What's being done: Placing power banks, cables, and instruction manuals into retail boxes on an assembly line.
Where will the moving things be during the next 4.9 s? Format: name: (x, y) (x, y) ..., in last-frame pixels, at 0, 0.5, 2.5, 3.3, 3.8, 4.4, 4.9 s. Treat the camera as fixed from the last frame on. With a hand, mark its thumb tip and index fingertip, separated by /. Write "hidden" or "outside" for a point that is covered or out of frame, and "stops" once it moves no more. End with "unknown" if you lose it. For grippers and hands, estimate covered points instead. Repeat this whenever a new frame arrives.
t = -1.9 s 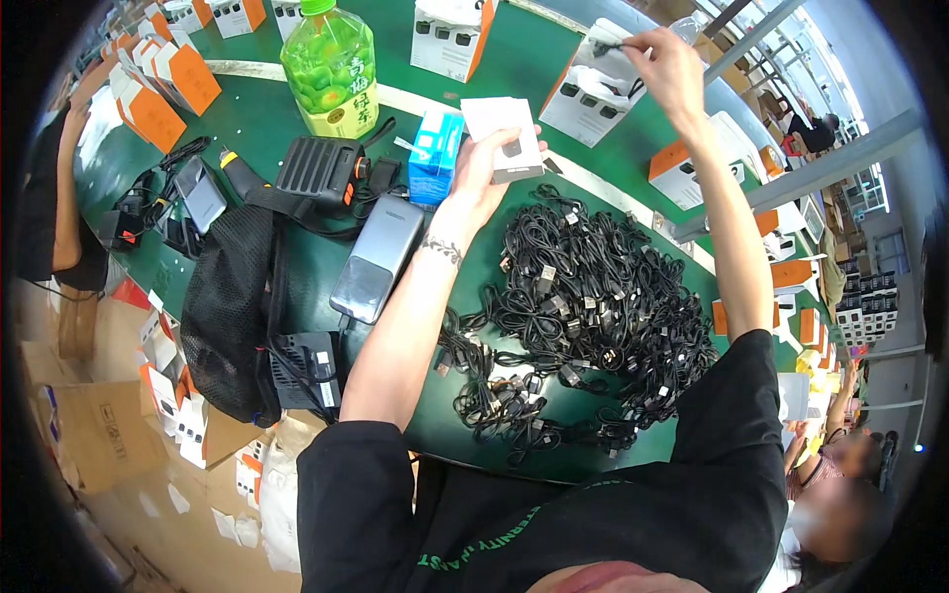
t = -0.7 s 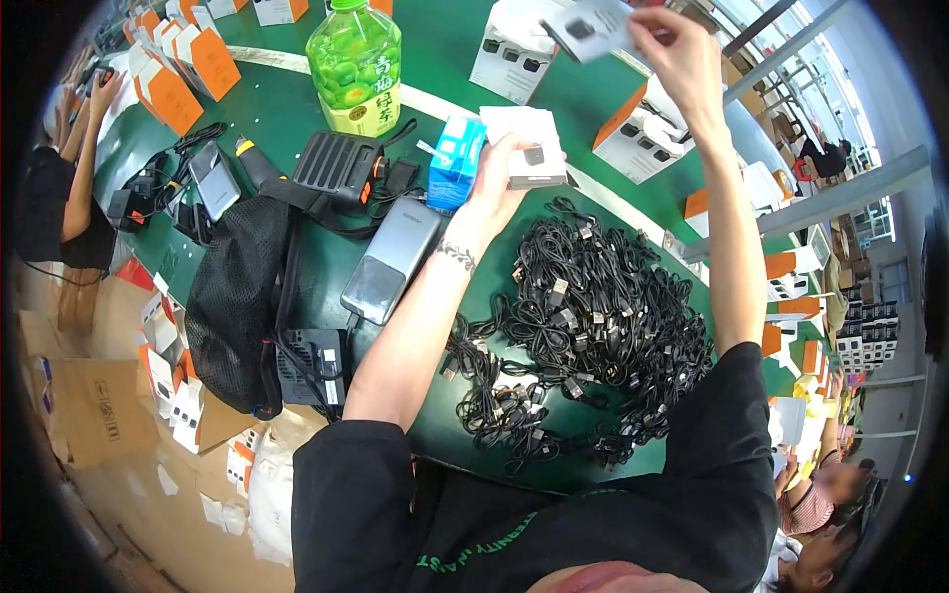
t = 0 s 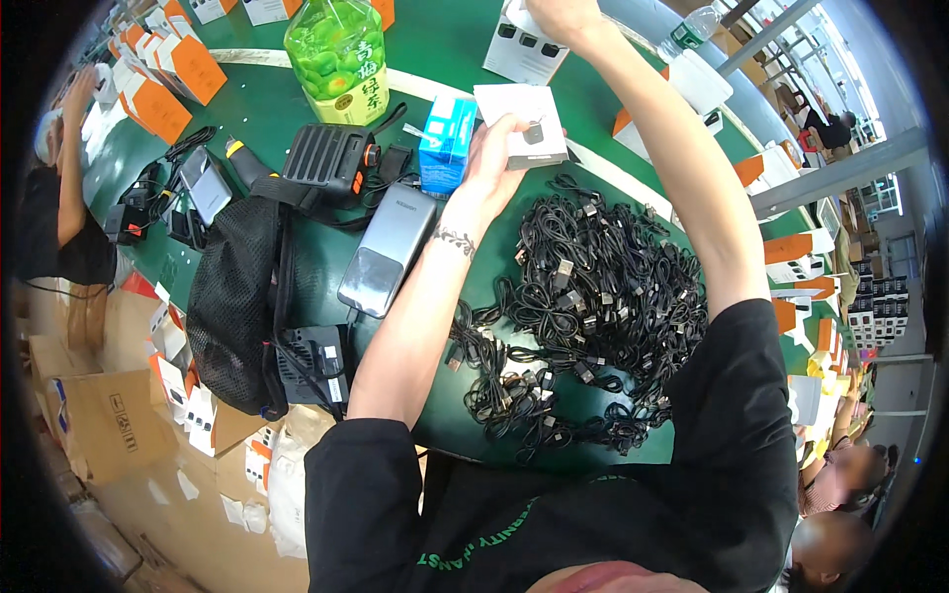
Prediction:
left hand: (526, 124)/(539, 110) (512, 119)/(520, 108) (528, 128)/(528, 107) stops
right hand: outside (576, 197)/(570, 177) (537, 107)/(527, 86) stops

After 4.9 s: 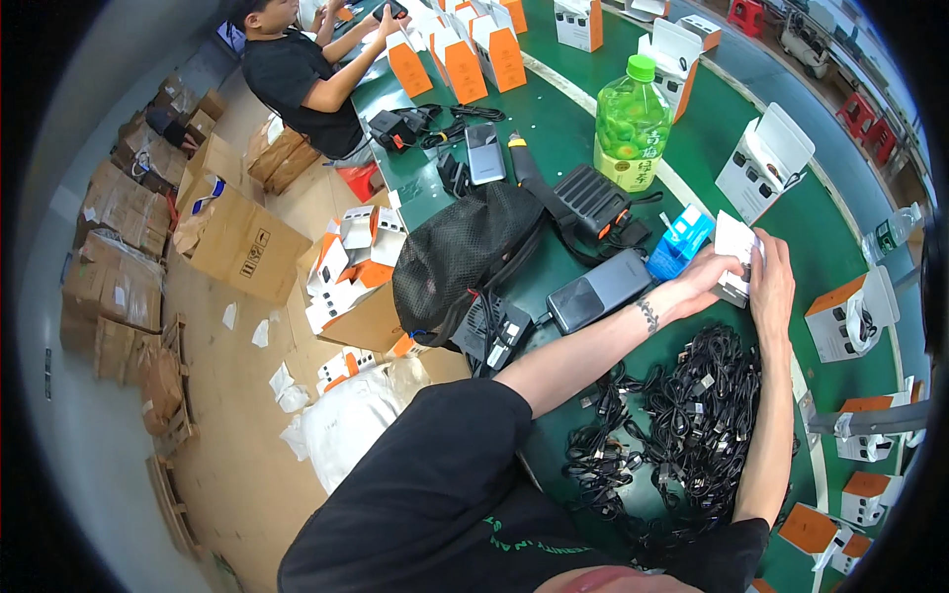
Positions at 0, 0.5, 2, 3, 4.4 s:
right hand: (760, 252)/(761, 232) (758, 252)/(757, 235) (813, 195)/(816, 195) (829, 229)/(824, 217) (751, 250)/(752, 241)

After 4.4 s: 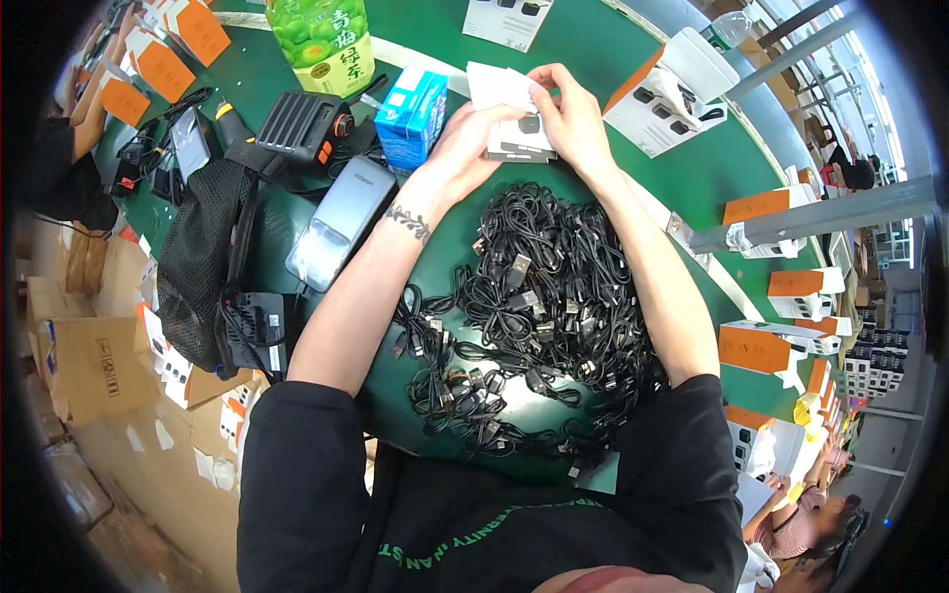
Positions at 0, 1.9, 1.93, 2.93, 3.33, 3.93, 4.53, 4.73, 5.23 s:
stack of white instruction manuals: (509, 114) (501, 106) (503, 105) (497, 104) (489, 99) (471, 92) (488, 101) (496, 105) (488, 94)
white instruction manual: hidden hidden hidden hidden hidden hidden (526, 87) (545, 95) (544, 86)
coiled black USB cable: hidden (594, 127) (598, 95) (646, 45) (646, 45) hidden hidden hidden hidden
left hand: (519, 112)/(528, 101) (514, 103)/(530, 92) (513, 103)/(528, 92) (517, 105)/(515, 87) (496, 97)/(501, 81) (470, 89)/(474, 86) (493, 101)/(496, 82) (513, 110)/(511, 86) (509, 92)/(510, 83)
right hand: (534, 89)/(533, 80) (629, 123)/(621, 112) (639, 97)/(631, 87) (523, 92)/(520, 59) (518, 95)/(518, 54) (500, 94)/(511, 66) (551, 73)/(547, 53) (575, 73)/(572, 62) (595, 78)/(593, 74)

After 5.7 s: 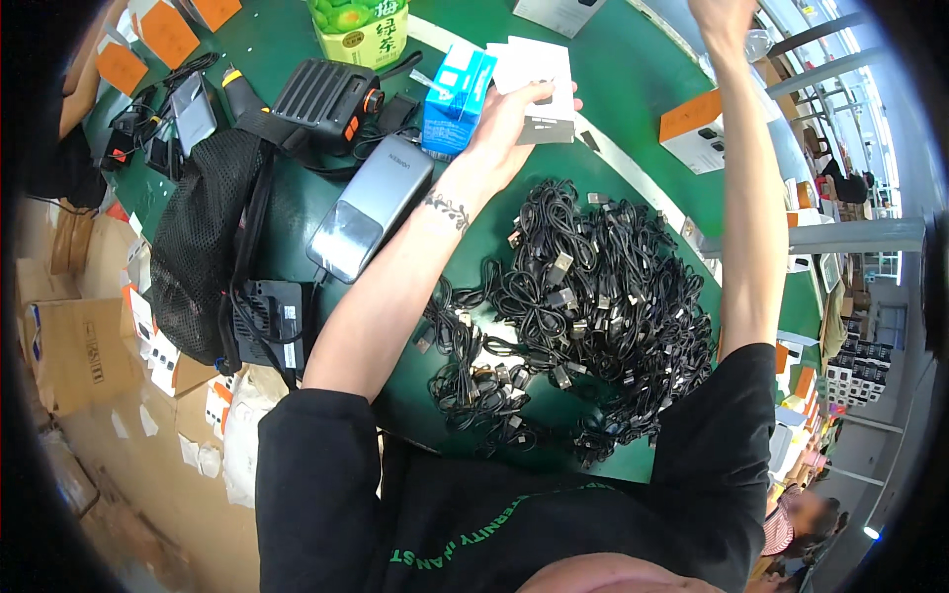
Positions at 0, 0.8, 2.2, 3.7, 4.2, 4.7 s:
white instruction manual: hidden hidden hidden (540, 75) (585, 53) hidden
left hand: (554, 85)/(565, 80) (566, 86)/(577, 79) (553, 87)/(563, 81) (527, 89)/(538, 82) (549, 84)/(556, 76) (549, 86)/(556, 78)
right hand: outside outside (661, 15)/(657, 14) (549, 85)/(560, 40) (635, 40)/(630, 30) outside

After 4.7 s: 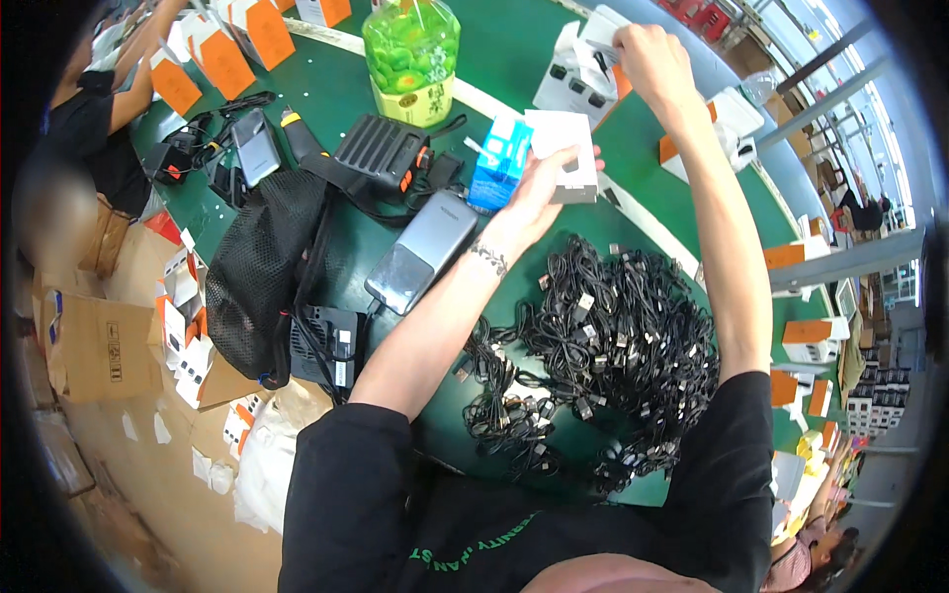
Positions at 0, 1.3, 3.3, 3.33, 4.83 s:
coiled black USB cable: hidden (634, 59) (730, 186) (731, 187) hidden
white and orange retail box: (584, 77) (637, 121) (717, 177) (718, 178) (742, 215)
right hand: (631, 46)/(626, 45) (640, 61)/(639, 49) (741, 201)/(741, 161) (741, 199)/(740, 166) (734, 198)/(734, 197)

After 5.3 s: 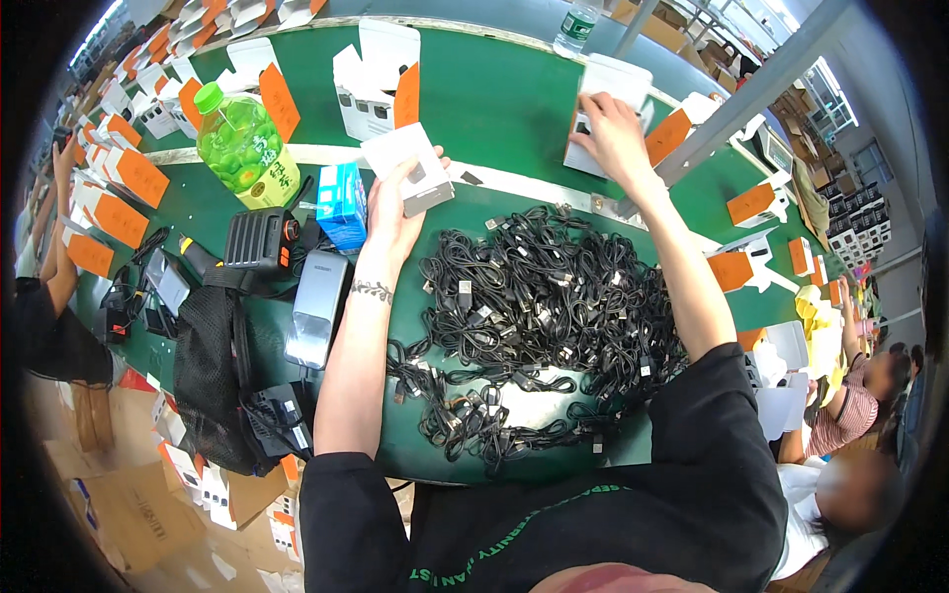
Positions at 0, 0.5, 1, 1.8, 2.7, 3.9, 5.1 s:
stack of white instruction manuals: (409, 168) (442, 175) (433, 171) (431, 167) (422, 169) (425, 169) (433, 170)
white instruction manual: hidden (445, 169) (479, 114) hidden hidden hidden hidden
white and orange retail box: (607, 126) (586, 111) (586, 111) (586, 111) (586, 111) (586, 111) hidden
left hand: (412, 157)/(418, 146) (441, 174)/(452, 153) (441, 164)/(444, 146) (439, 156)/(444, 144) (425, 162)/(433, 146) (427, 162)/(437, 146) (441, 167)/(444, 150)
right hand: (574, 135)/(584, 99) (535, 104)/(546, 72) (513, 93)/(509, 83) (448, 49)/(456, 45) (556, 128)/(554, 106) (545, 93)/(549, 93) (508, 110)/(508, 79)

